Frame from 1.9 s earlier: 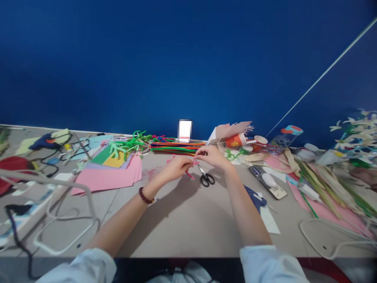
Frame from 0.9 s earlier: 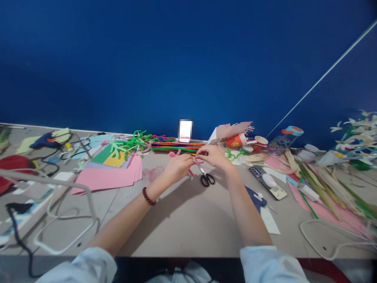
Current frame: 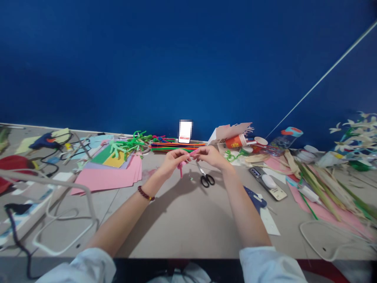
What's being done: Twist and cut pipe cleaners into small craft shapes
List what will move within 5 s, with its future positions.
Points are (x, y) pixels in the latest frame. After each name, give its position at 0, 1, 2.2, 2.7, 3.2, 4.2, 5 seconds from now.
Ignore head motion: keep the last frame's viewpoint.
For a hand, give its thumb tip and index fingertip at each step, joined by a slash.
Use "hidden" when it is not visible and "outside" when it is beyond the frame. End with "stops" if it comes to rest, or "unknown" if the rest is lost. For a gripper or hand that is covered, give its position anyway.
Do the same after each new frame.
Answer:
pink pipe cleaner figure: (186, 160) (185, 158) (187, 161) (187, 157) (186, 158) (186, 162) (186, 172)
left hand: (189, 156)/(188, 157) (182, 154)/(183, 155) (186, 161)/(187, 164) (182, 157)/(184, 160) (183, 155)/(181, 158) (189, 162)/(187, 161) (188, 170)/(185, 174)
right hand: (194, 156)/(191, 156) (189, 157)/(185, 159) (189, 157)/(190, 158) (191, 151)/(193, 153) (186, 154)/(186, 156) (192, 157)/(193, 158) (188, 167)/(188, 168)

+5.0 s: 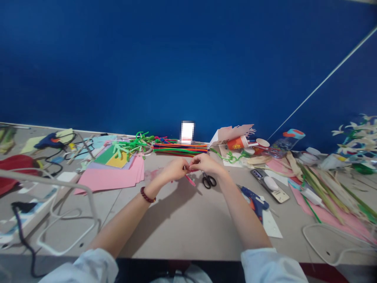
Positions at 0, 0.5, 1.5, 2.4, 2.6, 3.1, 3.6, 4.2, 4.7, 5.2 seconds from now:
pink pipe cleaner figure: (188, 173) (186, 158) (189, 161) (188, 164) (190, 158) (189, 159) (189, 157) (189, 167) (190, 157) (190, 156)
left hand: (190, 171)/(187, 175) (188, 155)/(186, 158) (190, 157)/(192, 157) (192, 158)/(192, 160) (191, 153)/(191, 152) (190, 155)/(190, 155) (193, 155)/(192, 157) (193, 163)/(194, 166) (190, 156)/(190, 156) (191, 154)/(191, 157)
right hand: (190, 168)/(190, 169) (187, 155)/(190, 157) (193, 152)/(190, 152) (193, 154)/(192, 155) (193, 150)/(193, 151) (190, 149)/(190, 149) (191, 152)/(190, 151) (194, 159)/(193, 160) (190, 151)/(191, 153) (190, 151)/(191, 153)

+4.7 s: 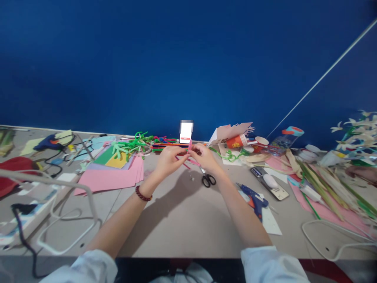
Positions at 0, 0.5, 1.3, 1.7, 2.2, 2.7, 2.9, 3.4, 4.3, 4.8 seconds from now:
pink pipe cleaner figure: (188, 156) (189, 155) (186, 157) (189, 155) (185, 158) (184, 162) (187, 156) (184, 158) (183, 158) (185, 163)

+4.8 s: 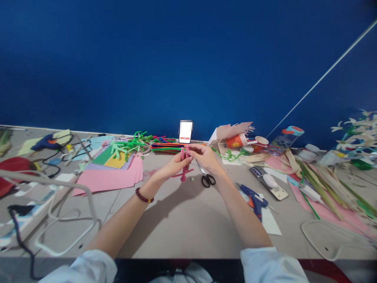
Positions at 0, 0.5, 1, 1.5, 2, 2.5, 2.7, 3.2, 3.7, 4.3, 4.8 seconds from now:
pink pipe cleaner figure: (185, 164) (185, 166) (186, 166) (188, 164) (189, 154) (189, 152) (189, 151) (189, 155) (185, 164) (184, 165) (182, 165)
left hand: (194, 158)/(189, 163) (194, 162)/(188, 167) (191, 166)/(189, 168) (193, 162)/(194, 164) (186, 156)/(184, 159) (187, 156)/(184, 162) (187, 156)/(183, 162) (189, 158)/(186, 163) stops
right hand: (188, 152)/(185, 148) (187, 154)/(185, 158) (187, 154)/(186, 156) (192, 147)/(191, 151) (193, 146)/(193, 147) (198, 141)/(194, 143) (199, 142)/(196, 141) (192, 149)/(191, 151) (189, 151)/(187, 153) (200, 151)/(200, 153) (209, 175)/(208, 174)

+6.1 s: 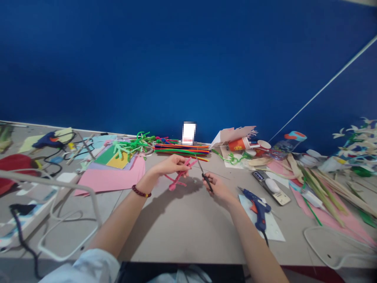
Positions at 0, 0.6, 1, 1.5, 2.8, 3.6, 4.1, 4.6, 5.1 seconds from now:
right hand: (201, 181)/(204, 181) (199, 181)/(204, 183) (201, 181)/(206, 187) (200, 181)/(208, 188) (202, 182)/(205, 188) (202, 185)/(201, 191) stops

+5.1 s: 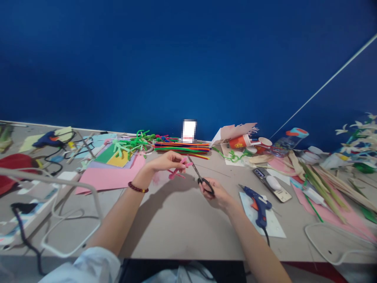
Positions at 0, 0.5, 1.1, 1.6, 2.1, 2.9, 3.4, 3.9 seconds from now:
pink pipe cleaner figure: (178, 170) (181, 168) (194, 175) (194, 173) (186, 170) (183, 168) stops
black-handled scissors: (200, 178) (200, 177) (208, 173) (210, 173) (212, 171) (204, 176) stops
left hand: (186, 168)/(184, 171) (188, 168)/(185, 170) (189, 174)/(194, 178) (190, 174)/(192, 178) (196, 168)/(192, 172) (193, 164)/(190, 169) stops
right hand: (202, 184)/(203, 191) (204, 180)/(197, 188) (199, 185)/(200, 179) (200, 180)/(202, 180) (204, 177)/(206, 178) (198, 182)/(202, 185) (199, 181)/(205, 189) (198, 181)/(206, 190)

